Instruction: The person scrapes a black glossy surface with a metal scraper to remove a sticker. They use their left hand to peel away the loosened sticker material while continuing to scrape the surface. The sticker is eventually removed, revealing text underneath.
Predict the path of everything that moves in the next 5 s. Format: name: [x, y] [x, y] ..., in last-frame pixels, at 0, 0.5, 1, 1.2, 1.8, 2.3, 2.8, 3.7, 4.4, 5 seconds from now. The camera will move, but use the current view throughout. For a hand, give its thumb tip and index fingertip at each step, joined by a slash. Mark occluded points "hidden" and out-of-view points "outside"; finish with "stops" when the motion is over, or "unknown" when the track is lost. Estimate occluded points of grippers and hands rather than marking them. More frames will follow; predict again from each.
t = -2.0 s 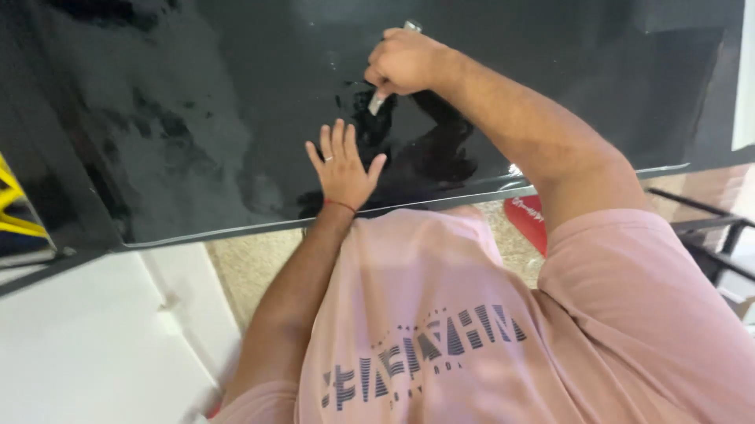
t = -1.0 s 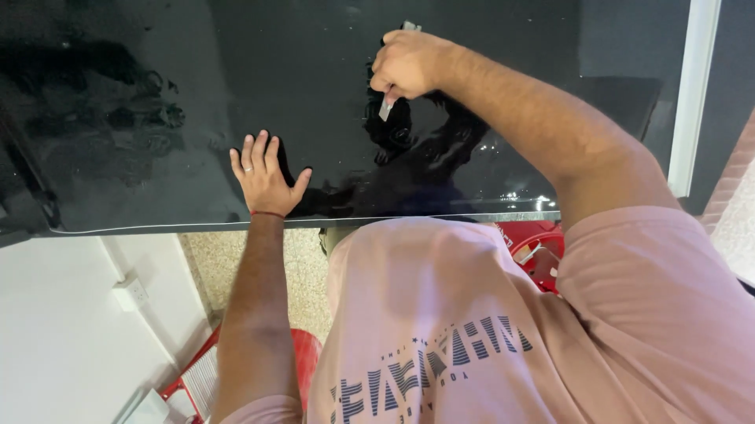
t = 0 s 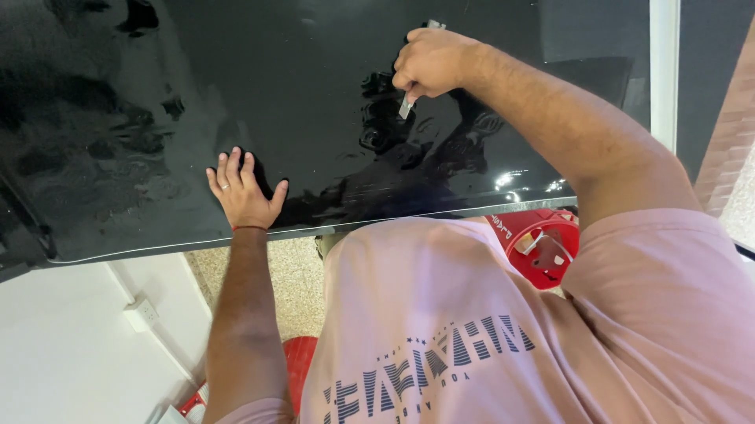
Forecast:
silver utility knife: [419, 69] [451, 64] [445, 68] [450, 65] [491, 58] [517, 52] [542, 51] [621, 56] [651, 66] [459, 163]
left hand: [286, 179]/[249, 155] [284, 179]/[248, 155] [408, 181]/[371, 156] [410, 180]/[373, 157] [411, 179]/[372, 156] [409, 178]/[371, 156] [408, 178]/[370, 157] [406, 178]/[367, 156] [400, 178]/[362, 154] [358, 199]/[335, 170]
right hand: [410, 102]/[420, 91] [439, 94]/[448, 85] [435, 101]/[442, 88] [440, 98]/[450, 87] [478, 90]/[490, 79] [503, 85]/[517, 74] [525, 83]/[537, 72] [600, 91]/[614, 79] [629, 85]/[637, 71] [449, 166]/[448, 147]

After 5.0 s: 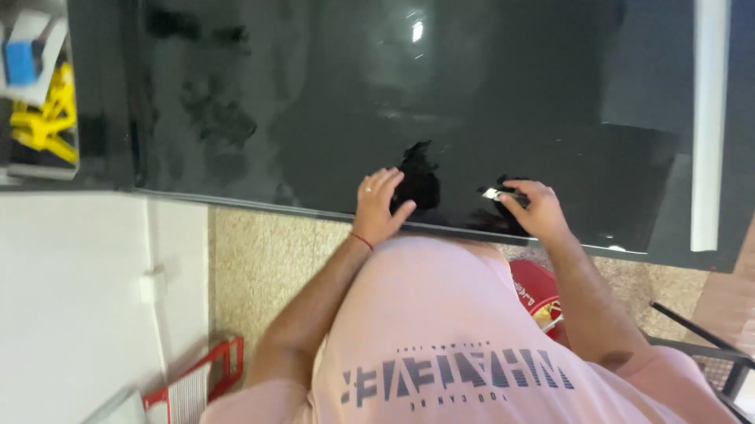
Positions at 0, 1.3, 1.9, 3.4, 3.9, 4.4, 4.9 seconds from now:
silver utility knife: [510, 197] [161, 37] [170, 38] [250, 35] [302, 41] [271, 44] [280, 42]
left hand: [414, 205]/[402, 174] [188, 109]/[167, 82] [178, 107]/[167, 84] stops
right hand: [499, 197]/[502, 181] [148, 39]/[154, 30] [159, 43]/[162, 39] [242, 58]/[247, 52] [293, 61]/[297, 57] [256, 58]/[260, 53] [269, 63]/[273, 59]

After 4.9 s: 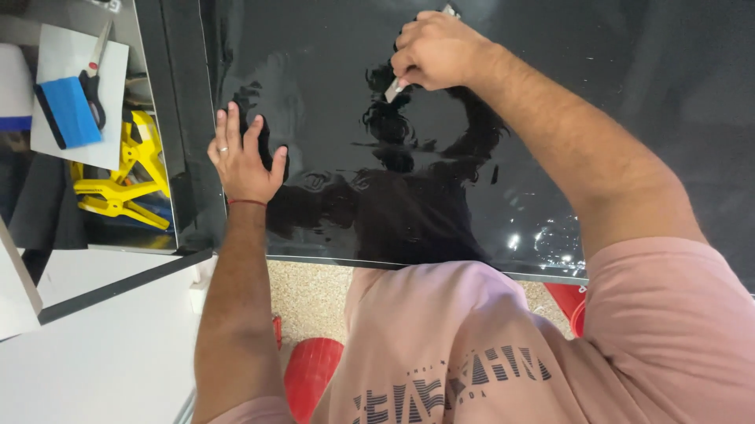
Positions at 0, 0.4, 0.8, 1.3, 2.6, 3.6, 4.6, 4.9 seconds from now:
silver utility knife: [420, 54] [440, 55] [441, 48] [450, 51] [588, 61] [643, 63] [694, 75] [692, 75]
left hand: [282, 146]/[260, 119] [281, 145]/[259, 117] [308, 120]/[289, 86] [449, 130]/[383, 94] [444, 126]/[382, 93] [454, 129]/[418, 86] [617, 147]/[575, 106] [616, 147]/[575, 107]
right hand: [400, 82]/[407, 77] [424, 81]/[432, 80] [431, 76]/[433, 75] [437, 81]/[451, 80] [566, 90]/[576, 90] [622, 85]/[629, 85] [668, 99]/[684, 101] [668, 102]/[685, 102]

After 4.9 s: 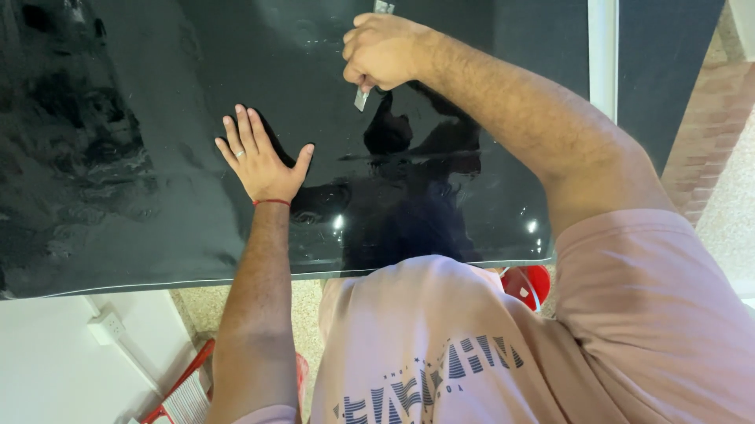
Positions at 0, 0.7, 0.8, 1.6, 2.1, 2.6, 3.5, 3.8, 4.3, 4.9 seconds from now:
silver utility knife: [370, 57] [413, 52] [429, 51] [541, 62] [519, 124] [421, 118] [383, 101] [384, 106] [309, 163] [294, 166]
left hand: [313, 141]/[250, 110] [312, 142]/[250, 110] [312, 142]/[249, 110] [309, 142]/[247, 109] [307, 141]/[246, 108] [309, 143]/[248, 105] outside outside outside outside
right hand: [363, 86]/[375, 83] [411, 74]/[413, 72] [422, 76]/[429, 70] [531, 79]/[535, 76] [513, 138]/[513, 116] [417, 128]/[419, 111] [370, 121]/[387, 96] [374, 121]/[386, 102] [302, 169]/[308, 137] [278, 177]/[290, 140]

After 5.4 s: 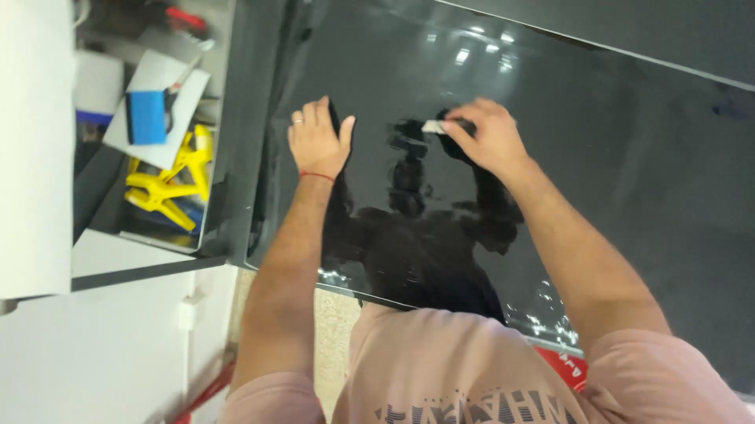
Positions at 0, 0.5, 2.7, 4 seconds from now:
silver utility knife: [453, 127] [316, 42] [332, 56] [440, 82]
left hand: [353, 121]/[326, 98] [350, 123]/[323, 101] [343, 127]/[311, 105] [344, 125]/[310, 104]
right hand: [444, 124]/[448, 120] [296, 51]/[307, 43] [319, 68]/[325, 58] [426, 100]/[437, 92]

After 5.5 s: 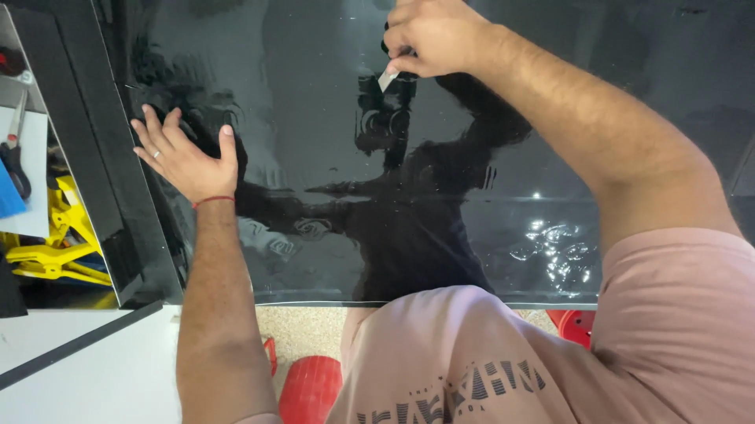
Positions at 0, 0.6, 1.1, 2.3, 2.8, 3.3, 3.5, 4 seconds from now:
silver utility knife: [406, 49] [420, 47] [462, 50] [438, 49] [432, 54] [445, 51] [458, 53] [497, 60]
right hand: [390, 69]/[402, 55] [404, 72]/[416, 60] [446, 72]/[457, 63] [421, 66]/[433, 53] [417, 74]/[429, 61] [430, 71]/[444, 62] [441, 74]/[455, 64] [476, 80]/[495, 70]

